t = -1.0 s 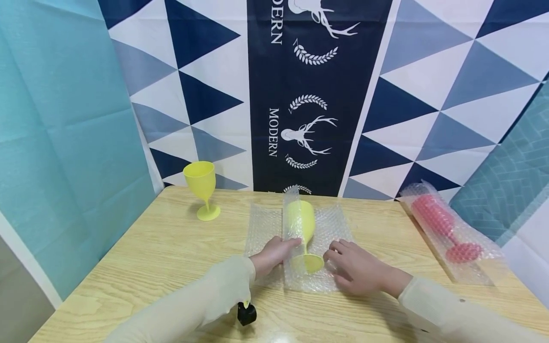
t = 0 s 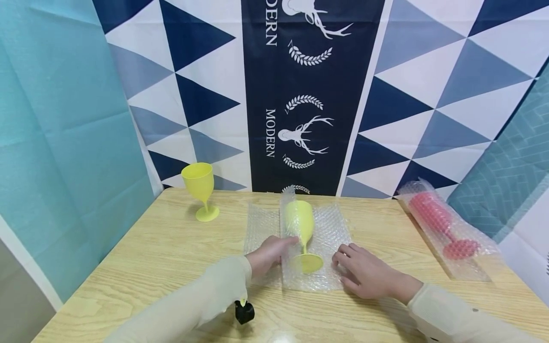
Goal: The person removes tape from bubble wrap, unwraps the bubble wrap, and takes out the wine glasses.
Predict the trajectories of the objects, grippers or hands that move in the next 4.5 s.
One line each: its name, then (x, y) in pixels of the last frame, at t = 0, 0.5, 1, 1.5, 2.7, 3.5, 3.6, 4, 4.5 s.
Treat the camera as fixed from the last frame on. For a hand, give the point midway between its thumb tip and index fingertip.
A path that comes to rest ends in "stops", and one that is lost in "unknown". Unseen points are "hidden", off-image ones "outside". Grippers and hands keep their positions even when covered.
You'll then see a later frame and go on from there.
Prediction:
clear bubble wrap sheet: (312, 242) (308, 243) (307, 244) (304, 245) (299, 246) stops
left hand: (306, 244) (290, 227) (308, 243) (296, 260) (279, 266) (274, 266) (274, 265) (276, 260) (282, 247)

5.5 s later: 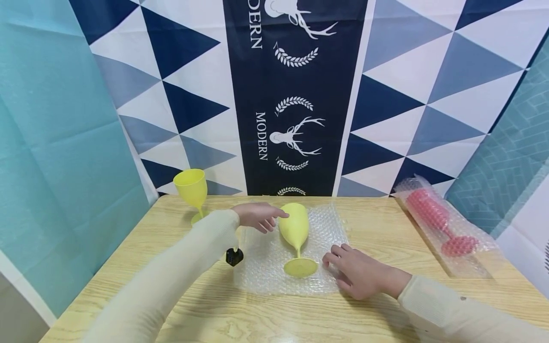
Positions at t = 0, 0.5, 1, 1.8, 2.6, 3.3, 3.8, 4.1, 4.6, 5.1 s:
yellow plastic wine glass: (296, 234) (296, 234) (296, 234) (297, 235) (299, 236) (298, 237) (298, 240) (299, 245) (296, 250) (295, 254)
left hand: (293, 218) (295, 209) (296, 210) (307, 210) (314, 210) (312, 208) (315, 210) (309, 213) (306, 217) (306, 225)

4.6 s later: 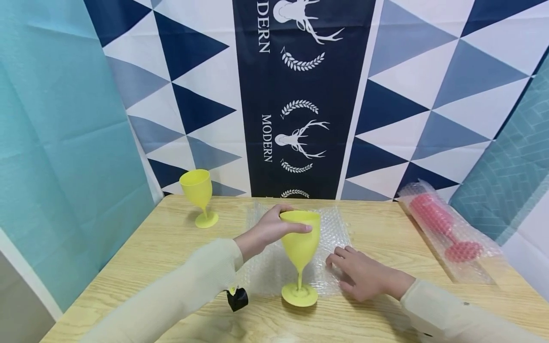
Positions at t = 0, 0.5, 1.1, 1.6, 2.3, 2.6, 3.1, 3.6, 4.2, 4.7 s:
yellow plastic wine glass: (300, 251) (299, 254) (286, 238) (274, 215) (249, 197) (244, 194) (240, 195) (237, 197) stops
left hand: (310, 218) (310, 226) (299, 217) (284, 196) (259, 181) (255, 178) (250, 179) (246, 180) unknown

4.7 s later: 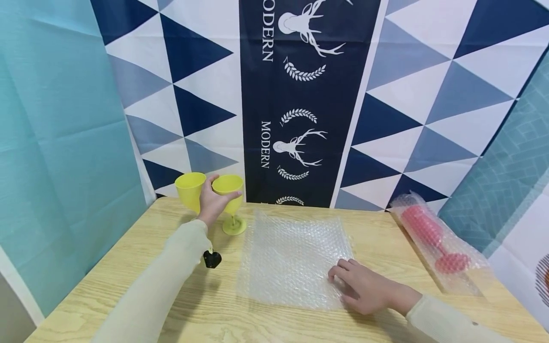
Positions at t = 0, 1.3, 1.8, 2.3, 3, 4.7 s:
left hand: (237, 184) (236, 210) (252, 236) (280, 260) (273, 289) (272, 284)
right hand: (344, 289) (345, 290) (345, 289) (345, 289) (345, 288) (434, 225)

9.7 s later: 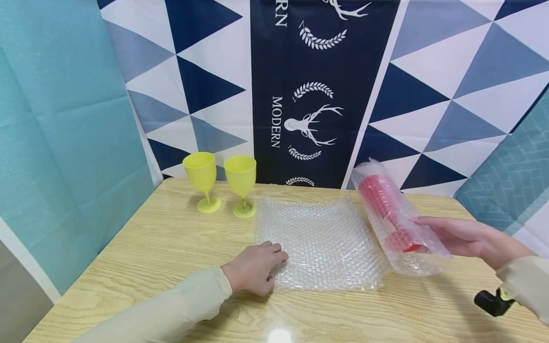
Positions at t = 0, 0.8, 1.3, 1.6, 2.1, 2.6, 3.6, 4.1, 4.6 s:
red wine glass in bubble wrap: hidden hidden (325, 229) (316, 230) stops
left hand: (286, 269) (286, 269) (286, 269) (286, 269) (287, 269) (288, 267) (318, 228) (320, 231) (320, 233)

